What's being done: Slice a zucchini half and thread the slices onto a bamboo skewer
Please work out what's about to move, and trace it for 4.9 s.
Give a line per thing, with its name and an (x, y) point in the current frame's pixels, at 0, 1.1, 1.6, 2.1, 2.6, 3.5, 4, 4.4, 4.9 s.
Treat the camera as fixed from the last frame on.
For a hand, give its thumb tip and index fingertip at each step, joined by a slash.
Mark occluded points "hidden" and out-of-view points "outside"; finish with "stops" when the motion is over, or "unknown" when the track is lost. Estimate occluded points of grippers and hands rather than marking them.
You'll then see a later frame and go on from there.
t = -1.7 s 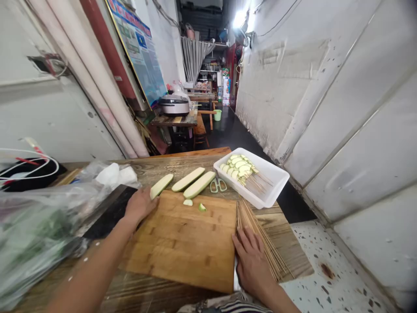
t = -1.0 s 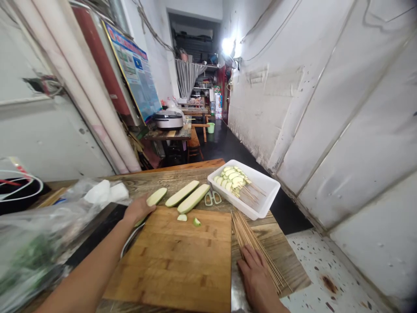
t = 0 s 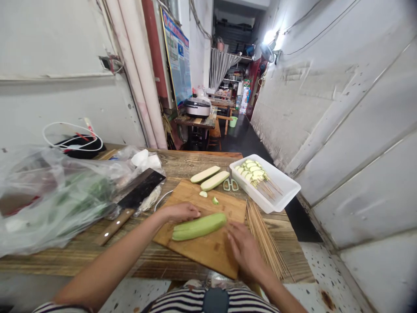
green zucchini half: (199, 227) (187, 230) (187, 230) (196, 224) (198, 232) (194, 240) stops
cleaver with wooden handle: (141, 189) (128, 169) (242, 188) (240, 212) (225, 214) (223, 214) (223, 213) (218, 215) (222, 215)
left hand: (203, 215)/(197, 222) (125, 202)/(122, 192) (218, 241)/(223, 223) (207, 232)/(212, 218) (202, 231)/(214, 223) (208, 225)/(209, 227) (204, 229)/(210, 226) (205, 228)/(211, 225) (206, 226)/(207, 229)

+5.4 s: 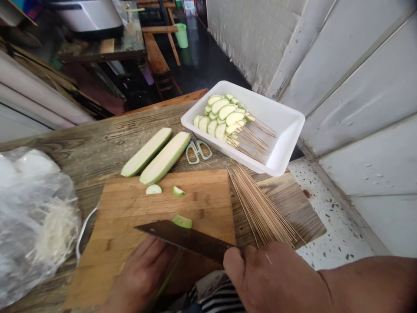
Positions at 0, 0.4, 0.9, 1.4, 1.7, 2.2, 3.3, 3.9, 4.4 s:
green zucchini half: (169, 270) (177, 232) (177, 231) (178, 231) (178, 230) (178, 232) (175, 237) (176, 237) (174, 240)
cleaver with wooden handle: (186, 240) (184, 233) (184, 247) (185, 240) (179, 248) (182, 254) (178, 252) (173, 273) (174, 256)
left hand: (169, 253)/(182, 245) (169, 258)/(183, 244) (168, 258)/(176, 253) (170, 255)/(178, 247) (168, 260)/(173, 257) (160, 265)/(172, 257) (161, 268)/(173, 260) (157, 276)/(158, 282) (161, 274)/(171, 266)
right hand: (232, 266)/(235, 266) (234, 264)/(232, 257) (230, 272)/(237, 277) (232, 268)/(231, 263) (228, 274)/(232, 273) (228, 282)/(236, 287) (231, 289)/(230, 285) (220, 304)/(228, 303) (233, 300)/(227, 290)

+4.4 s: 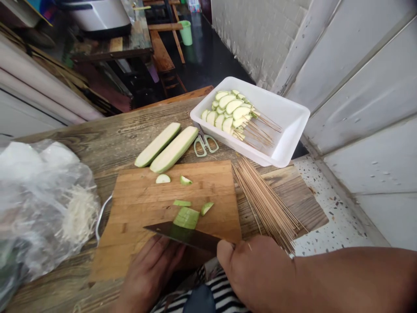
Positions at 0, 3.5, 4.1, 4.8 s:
green zucchini half: (184, 224) (183, 230) (179, 231) (180, 235)
right hand: (239, 275)/(234, 267) (232, 267)/(238, 272) (231, 263)/(233, 263) (236, 263)/(228, 255)

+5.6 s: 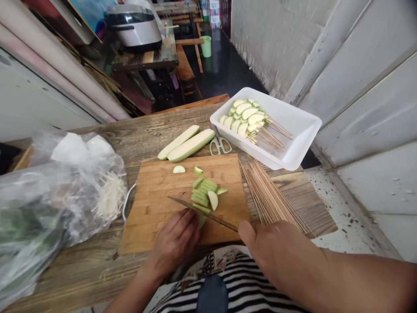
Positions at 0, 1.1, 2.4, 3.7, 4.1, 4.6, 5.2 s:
green zucchini half: (198, 218) (197, 210) (194, 217) (191, 223) (191, 228) (194, 224) (194, 224)
cleaver with wooden handle: (203, 213) (207, 220) (201, 230) (197, 225) (202, 212) (200, 222) (198, 221)
left hand: (195, 228)/(201, 221) (194, 230)/(195, 231) (187, 236)/(190, 237) (181, 243)/(192, 229) (172, 244)/(193, 230) (171, 242)/(196, 226) (174, 241)/(195, 227)
right hand: (255, 240)/(250, 240) (247, 243)/(249, 249) (248, 254)/(248, 263) (244, 257)/(237, 253) (249, 235)/(240, 230) (254, 248)/(247, 246) (248, 245)/(244, 246)

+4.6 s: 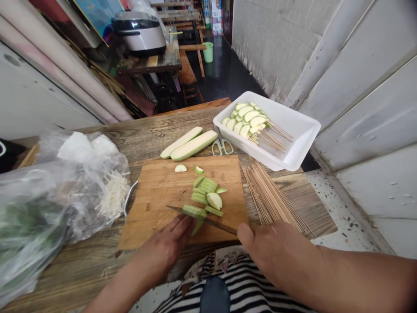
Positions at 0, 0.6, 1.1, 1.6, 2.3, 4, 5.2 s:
green zucchini half: (197, 223) (196, 223) (196, 224) (194, 223) (192, 226) (188, 231) (187, 231)
cleaver with wooden handle: (203, 219) (202, 219) (203, 220) (200, 221) (198, 227) hidden (197, 243)
left hand: (175, 239)/(199, 224) (177, 238)/(197, 225) (177, 240)/(200, 225) (176, 241)/(199, 227) (178, 243)/(195, 230) (177, 248)/(189, 235) (180, 246)/(187, 236)
right hand: (256, 245)/(249, 243) (250, 242)/(247, 243) (249, 242)/(242, 241) (250, 248)/(240, 243) (247, 252)/(236, 245) unknown

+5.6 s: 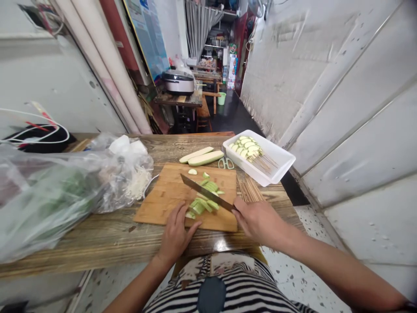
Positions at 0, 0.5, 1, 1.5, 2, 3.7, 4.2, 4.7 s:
green zucchini half: (201, 202) (213, 200) (204, 185) (201, 190) stops
cleaver with wooden handle: (207, 193) (225, 189) (234, 194) (232, 207) (238, 178) (149, 180) stops
left hand: (197, 221)/(190, 205) (218, 206)/(214, 193) (204, 189)/(206, 173) (218, 203)/(224, 192) (186, 195)/(190, 188) unknown
right hand: (237, 211)/(237, 208) (252, 204)/(254, 201) (260, 206)/(262, 204) (257, 212)/(257, 206) (256, 197)/(259, 203) (126, 196)/(125, 201) (275, 214)/(277, 213) (271, 213)/(274, 208)

